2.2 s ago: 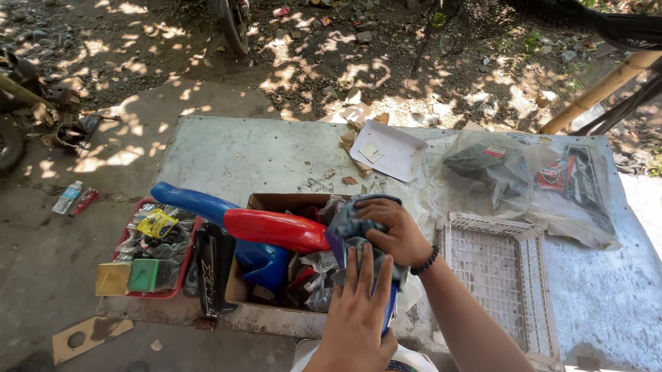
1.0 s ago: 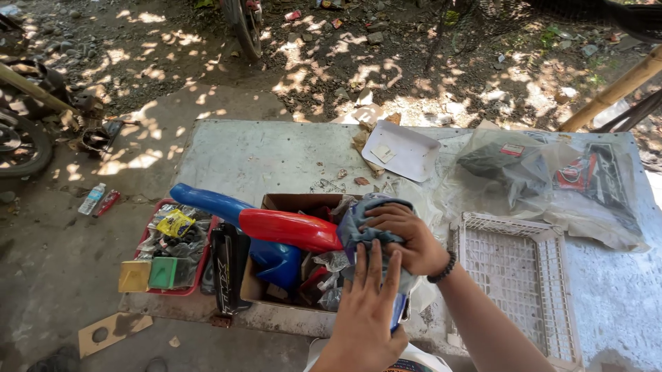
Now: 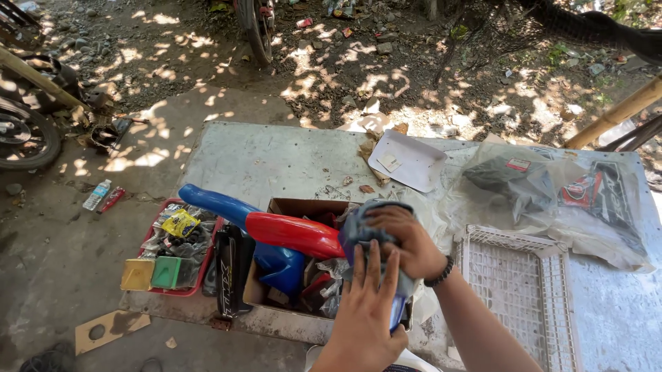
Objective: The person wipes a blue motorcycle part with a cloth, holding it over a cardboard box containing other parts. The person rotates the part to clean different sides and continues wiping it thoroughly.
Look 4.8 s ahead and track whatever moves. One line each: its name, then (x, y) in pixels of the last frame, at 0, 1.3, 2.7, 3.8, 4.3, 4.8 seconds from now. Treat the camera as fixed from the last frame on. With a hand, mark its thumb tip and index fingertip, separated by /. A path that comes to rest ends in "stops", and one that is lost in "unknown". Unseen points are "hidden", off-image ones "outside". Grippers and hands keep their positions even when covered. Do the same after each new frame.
right hand: (374, 249)/(364, 234) (382, 221)/(368, 209) (382, 247)/(367, 232) (361, 254)/(356, 240) (367, 234)/(362, 223) (371, 255)/(358, 240)

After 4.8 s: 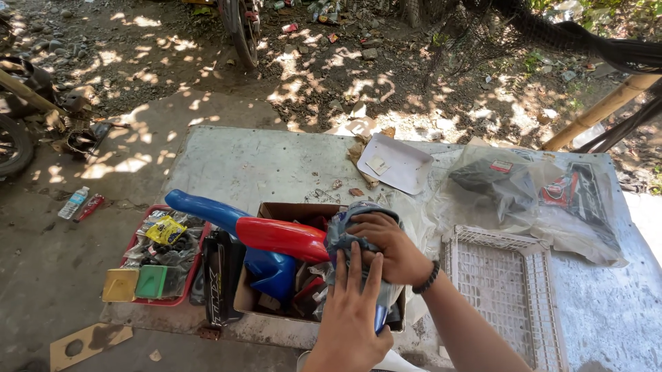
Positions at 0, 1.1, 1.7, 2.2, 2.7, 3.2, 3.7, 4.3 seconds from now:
dark blue motorcycle cover with decals: (362, 267) (361, 265) (360, 270) (359, 269) (358, 271) (367, 279) (361, 269) (353, 263)
left hand: (386, 327)/(381, 255) (391, 325)/(381, 250) (389, 331)/(382, 256) (388, 330)/(381, 255) (388, 329)/(379, 254) (400, 343)/(396, 270) (390, 330)/(382, 255) (372, 321)/(366, 246)
right hand: (362, 258)/(349, 243) (360, 245)/(350, 229) (359, 238)/(354, 231) (370, 245)/(360, 240) (356, 258)/(347, 247) (363, 240)/(355, 230) (363, 262)/(349, 249) (355, 255)/(342, 241)

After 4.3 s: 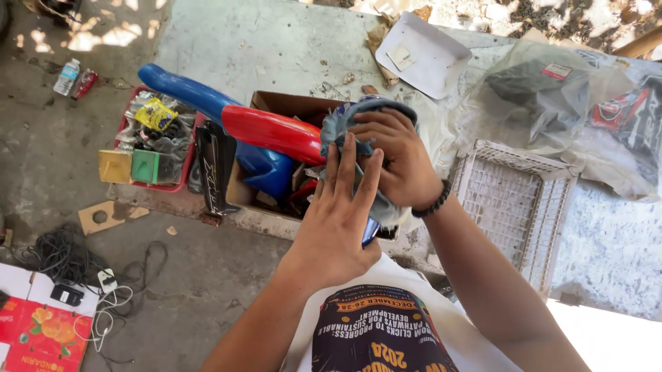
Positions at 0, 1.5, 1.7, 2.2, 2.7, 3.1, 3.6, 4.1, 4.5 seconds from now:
gray-blue cloth: (357, 132) (359, 149) (359, 132) (343, 144) (358, 129) (361, 137) (357, 141) stops
dark blue motorcycle cover with decals: (359, 173) (343, 187) (343, 185) (342, 186) (352, 183) (352, 184) (353, 186) (354, 183) (359, 185)
left hand: (373, 238)/(378, 154) (366, 253)/(352, 172) (364, 248)/(343, 168) (368, 252)/(353, 170) (372, 250)/(359, 169) (374, 253)/(361, 170) stops
right hand: (362, 162)/(347, 143) (371, 163)/(360, 129) (363, 143)/(364, 109) (355, 184)/(336, 153) (371, 126)/(368, 102) (364, 161)/(361, 121) (359, 164)/(352, 131) (361, 153)/(349, 135) (363, 172)/(348, 154)

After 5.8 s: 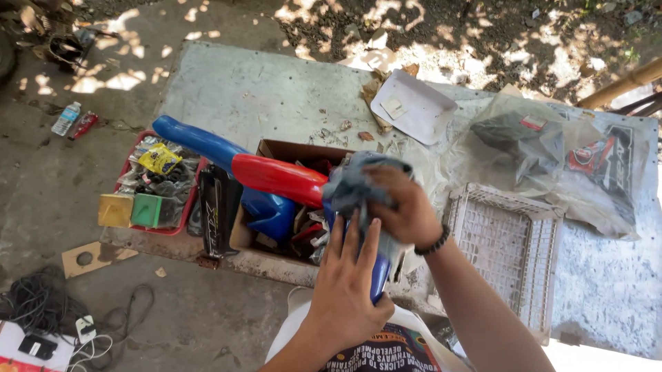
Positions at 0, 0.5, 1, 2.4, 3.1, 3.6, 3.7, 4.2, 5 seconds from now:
gray-blue cloth: (361, 188) (358, 194) (367, 184) (373, 186) (367, 185) (368, 186) (381, 183) (368, 186) (367, 183)
left hand: (384, 295)/(375, 221) (385, 292)/(375, 217) (386, 294)/(379, 217) (384, 282)/(363, 201) (388, 285)/(372, 207) (383, 285)/(370, 210) (386, 287)/(376, 210) (387, 286)/(374, 209) (385, 279)/(370, 205)
right hand: (370, 209)/(360, 184) (356, 221)/(353, 211) (370, 197)/(364, 183) (369, 216)/(365, 188) (364, 218)/(363, 183) (379, 214)/(372, 184) (380, 199)/(383, 171) (375, 222)/(362, 197) (375, 205)/(364, 184)

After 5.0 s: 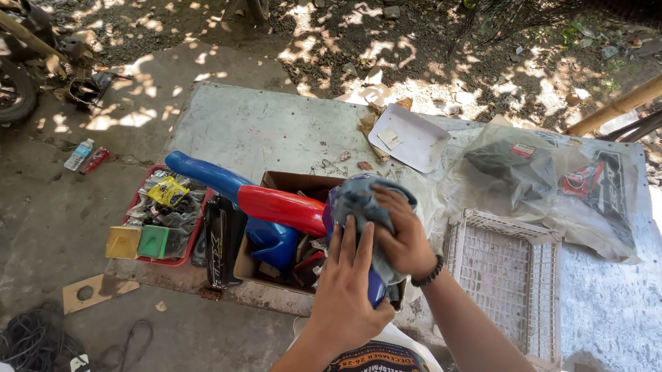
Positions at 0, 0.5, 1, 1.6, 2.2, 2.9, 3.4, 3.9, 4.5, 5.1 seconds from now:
right hand: (374, 229)/(364, 209) (371, 235)/(360, 208) (368, 259)/(350, 230) (363, 241)/(352, 225) (372, 216)/(365, 198) (377, 231)/(363, 213) (373, 231)/(359, 212) (372, 239)/(364, 217) (370, 238)/(359, 216) (368, 264)/(353, 233)

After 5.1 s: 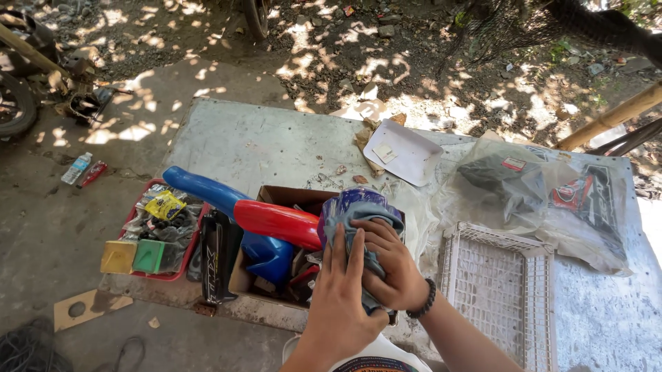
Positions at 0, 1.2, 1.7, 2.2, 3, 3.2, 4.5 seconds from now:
gray-blue cloth: (364, 230) (355, 232) (353, 223) (351, 234) (352, 214) (355, 240) (368, 248)
left hand: (383, 309)/(360, 234) (381, 325)/(355, 250) (382, 319)/(351, 246) (379, 319)/(349, 246) (381, 317)/(354, 243) (377, 319)/(348, 239) (381, 314)/(347, 232)
right hand: (362, 275)/(347, 244) (366, 271)/(350, 250) (358, 233)/(358, 205) (355, 249)/(345, 231) (362, 227)/(354, 210) (348, 278)/(331, 253) (366, 277)/(356, 253)

